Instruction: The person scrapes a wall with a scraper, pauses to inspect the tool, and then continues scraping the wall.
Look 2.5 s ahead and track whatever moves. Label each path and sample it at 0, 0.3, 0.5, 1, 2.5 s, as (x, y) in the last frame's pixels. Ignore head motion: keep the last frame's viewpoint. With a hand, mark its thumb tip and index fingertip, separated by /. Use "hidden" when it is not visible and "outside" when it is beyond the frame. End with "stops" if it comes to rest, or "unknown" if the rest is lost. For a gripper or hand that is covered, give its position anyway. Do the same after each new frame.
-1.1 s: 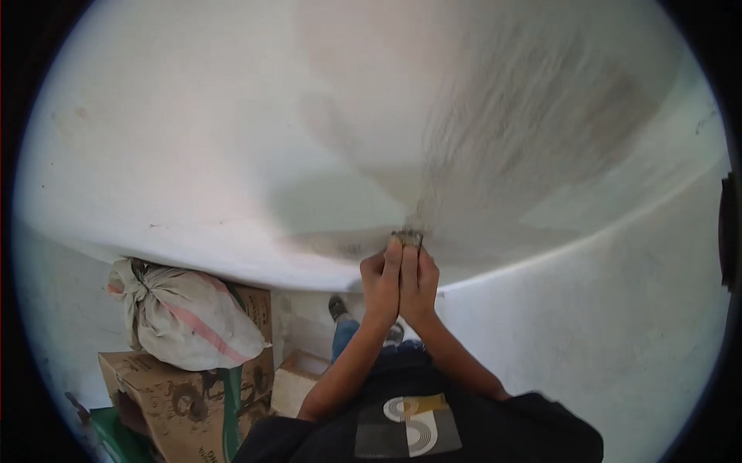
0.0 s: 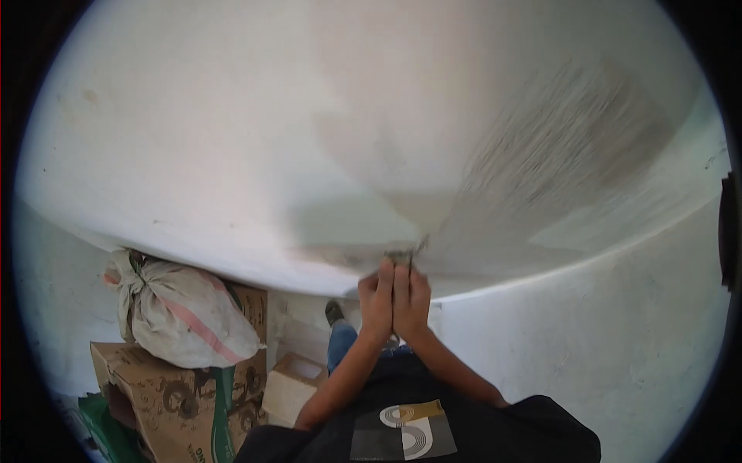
left hand: (385, 266)/(406, 281) (386, 267)/(407, 285) (384, 264)/(403, 281) (383, 268)/(401, 284) (378, 273)/(391, 299)
right hand: (400, 269)/(392, 274) (400, 266)/(394, 270) (398, 273)/(392, 275) (395, 274)/(388, 276) (392, 279)/(379, 283)

